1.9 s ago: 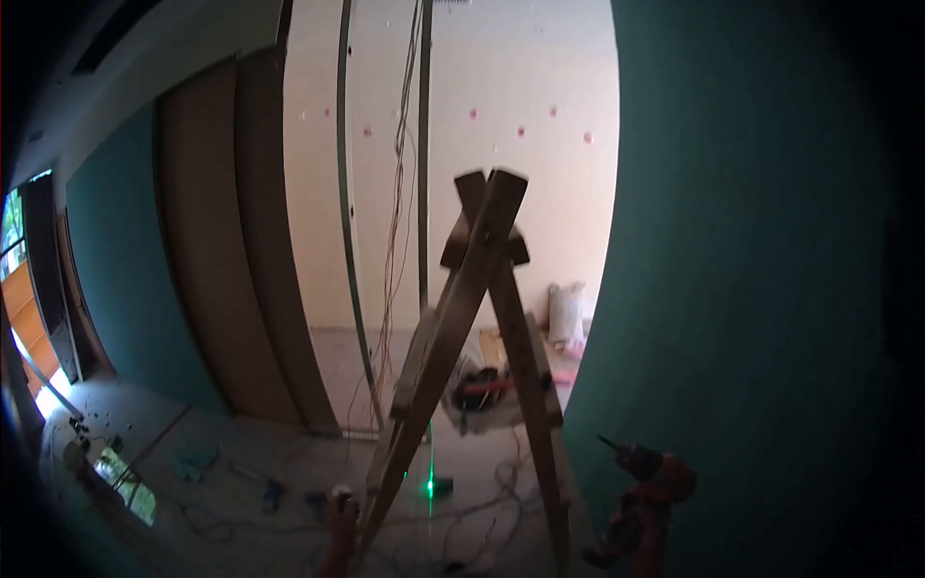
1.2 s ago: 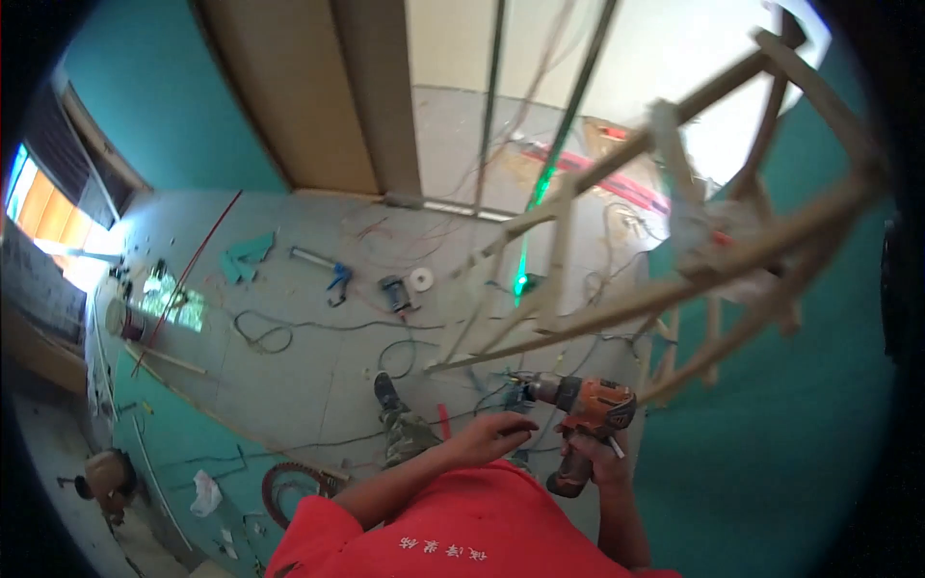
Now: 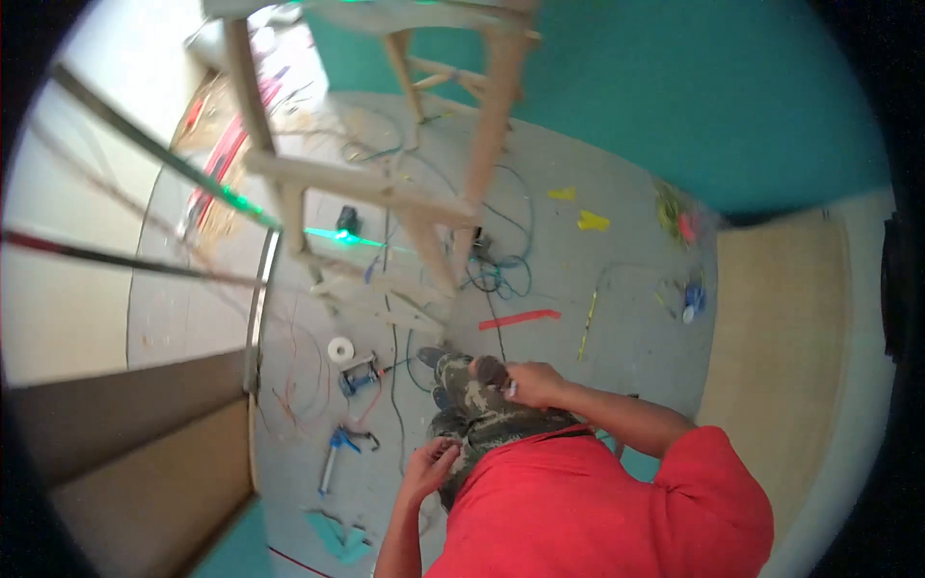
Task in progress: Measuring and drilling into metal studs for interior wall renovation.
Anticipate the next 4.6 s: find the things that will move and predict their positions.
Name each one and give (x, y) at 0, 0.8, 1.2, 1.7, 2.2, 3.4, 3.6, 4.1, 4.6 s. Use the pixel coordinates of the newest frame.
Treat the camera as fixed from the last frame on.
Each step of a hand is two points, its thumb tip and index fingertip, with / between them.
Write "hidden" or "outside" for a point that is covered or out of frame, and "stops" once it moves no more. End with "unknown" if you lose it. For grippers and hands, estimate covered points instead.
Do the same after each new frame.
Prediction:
orange cordless drill: (491, 373) (648, 316) (667, 309) (654, 291) (649, 221) hidden hidden hidden hidden
white cigarette: (512, 389) hidden hidden hidden (671, 245) hidden hidden hidden hidden
left hand: (454, 450)/(457, 447) (451, 242)/(450, 242) (453, 244)/(450, 242) (465, 237)/(458, 239) (564, 364)/(553, 362) unknown
right hand: (507, 392)/(510, 381) (646, 323)/(645, 327) (668, 311)/(666, 318) (656, 296)/(653, 304) (656, 242)/(647, 234) unknown

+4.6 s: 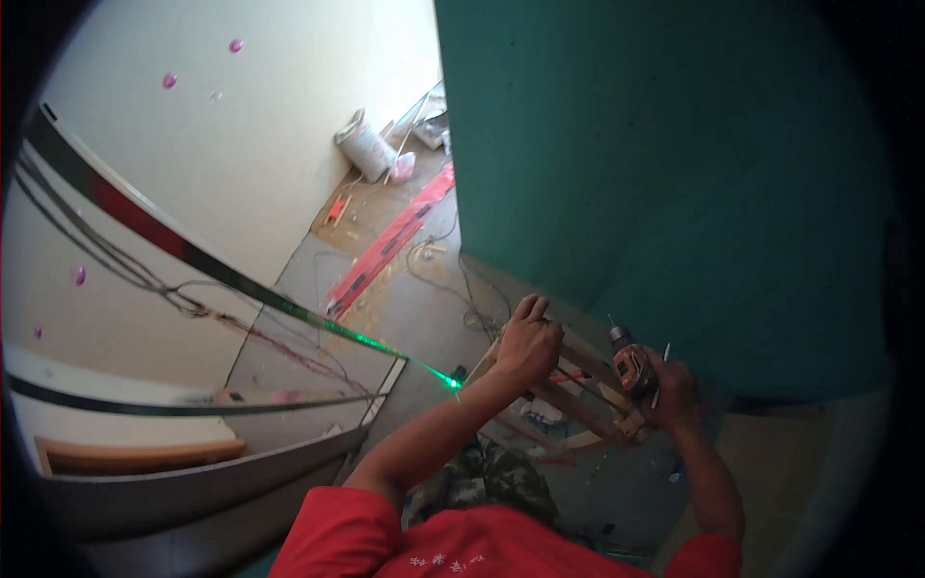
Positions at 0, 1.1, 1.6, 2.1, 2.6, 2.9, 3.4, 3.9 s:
orange cordless drill: (633, 367) (629, 386) (745, 357) (725, 278) (469, 2) outside hidden hidden
white cigarette: (666, 354) (660, 370) (778, 417) hidden hidden hidden hidden hidden
small dark screws: hidden hidden hidden hidden (293, 122) outside hidden hidden
left hand: (555, 340)/(550, 335) (576, 363)/(577, 347) (571, 353)/(573, 337) (537, 296)/(545, 302) (249, 125)/(289, 124) outside unknown
right hand: (636, 392)/(648, 352) (637, 405)/(643, 370) (723, 400)/(734, 367) (714, 349)/(712, 303) (538, 55)/(463, 35) outside outside unknown

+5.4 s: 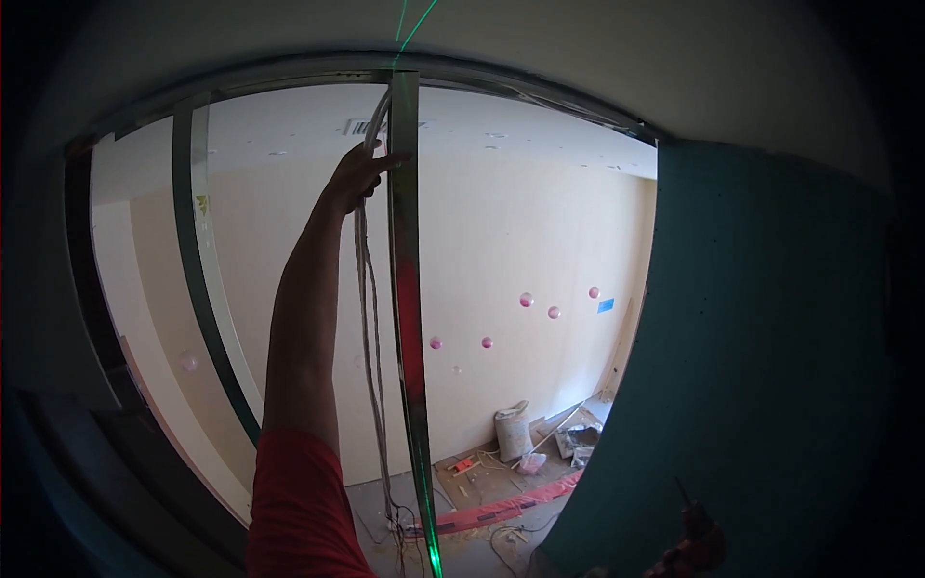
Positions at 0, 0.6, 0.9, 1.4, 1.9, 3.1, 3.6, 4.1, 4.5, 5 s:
orange cordless drill: (701, 535) (703, 545) (711, 527) (716, 539) (721, 553) (599, 468) (643, 527) outside outside hidden
long metal stud: (409, 296) (404, 298) (413, 310) (418, 252) (404, 282) (392, 516) stops
left hand: (408, 160)/(378, 151) (398, 152)/(389, 150) (429, 116)/(410, 122) (444, 113)/(418, 118) (427, 120)/(406, 126) (351, 206)/(347, 198) (562, 496)/(569, 496) outside outside outside
right hand: (681, 564)/(673, 553) (684, 569)/(677, 558) (696, 564)/(686, 563) (705, 558)/(695, 554) outside (577, 494)/(570, 479) (629, 543)/(623, 537) outside outside outside

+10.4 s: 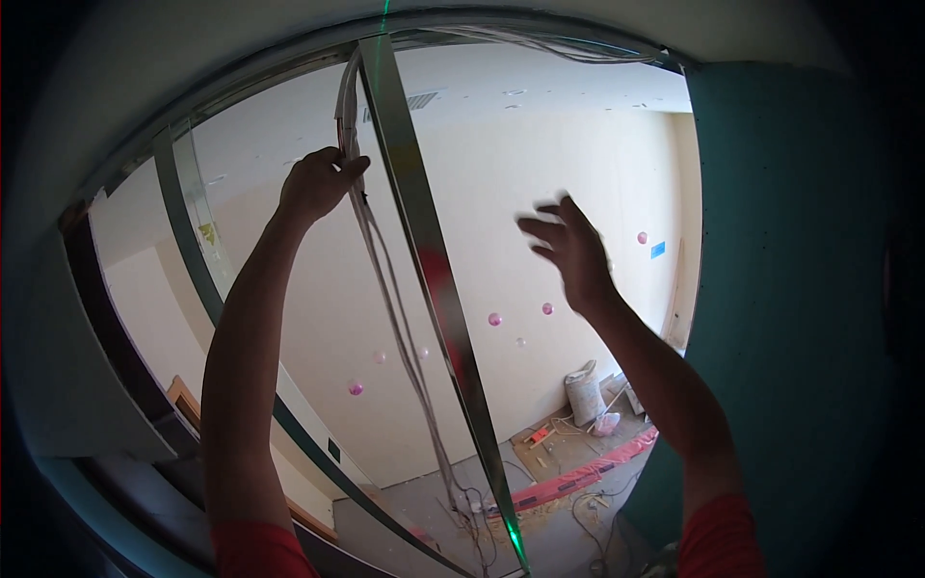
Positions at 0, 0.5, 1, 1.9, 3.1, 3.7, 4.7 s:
long metal stud: (438, 289) (438, 289) (438, 289) (438, 289) (419, 280) (456, 381) (456, 381)
bundle of grey electrical cables: (389, 289) (405, 301) stops
white cigarette: hidden (657, 344) (780, 385) (819, 400) hidden hidden hidden
left hand: (355, 160)/(338, 172) (367, 95)/(389, 93) (322, 80)/(333, 80) (323, 69)/(334, 69) (381, 20)/(392, 19) (578, 506)/(583, 508) outside
right hand: (564, 202)/(537, 211) (633, 312)/(603, 320) (761, 344)/(730, 356) (812, 363)/(779, 365) (832, 416)/(816, 408) (801, 449)/(789, 446) outside

